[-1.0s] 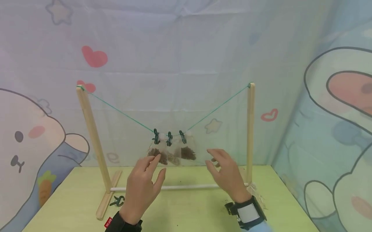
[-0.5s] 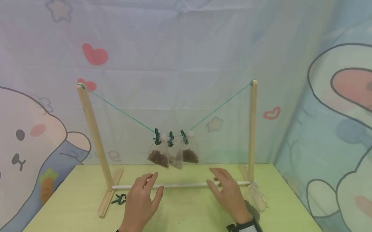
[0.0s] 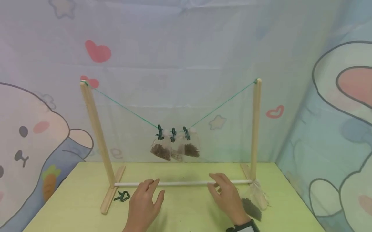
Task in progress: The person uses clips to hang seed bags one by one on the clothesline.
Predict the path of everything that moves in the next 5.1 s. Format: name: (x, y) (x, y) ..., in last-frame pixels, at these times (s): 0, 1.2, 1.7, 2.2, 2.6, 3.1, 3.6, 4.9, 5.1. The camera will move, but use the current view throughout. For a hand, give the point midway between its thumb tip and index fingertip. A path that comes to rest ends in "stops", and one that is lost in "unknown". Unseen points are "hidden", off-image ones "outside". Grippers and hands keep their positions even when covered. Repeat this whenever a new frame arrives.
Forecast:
dark green plastic clip: (122, 196) (125, 193) (125, 193) (126, 197) (132, 200) (157, 191) (180, 195) (184, 194) (182, 190)
left hand: (168, 180) (132, 183) (132, 190) (134, 195) (137, 197) (158, 189) (180, 190) (187, 185) (186, 183)
right hand: (211, 175) (175, 182) (169, 190) (169, 192) (170, 193) (183, 184) (191, 184) (189, 186) (193, 184)

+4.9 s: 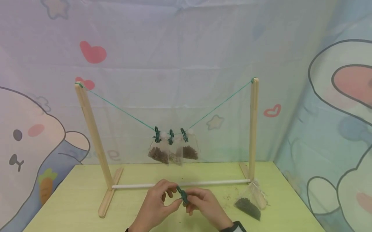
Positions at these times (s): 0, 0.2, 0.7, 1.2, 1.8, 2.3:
dark green plastic clip: (183, 196) (180, 193) (174, 183) (175, 181) (176, 184) (177, 189)
mesh bag of black seeds: (249, 203) (249, 203) (246, 200) (243, 197) (243, 196) (241, 199)
left hand: (186, 188) (185, 186) (178, 176) (180, 174) (180, 176) (182, 180)
right hand: (188, 189) (192, 187) (224, 170) (249, 174) (251, 177) (242, 182)

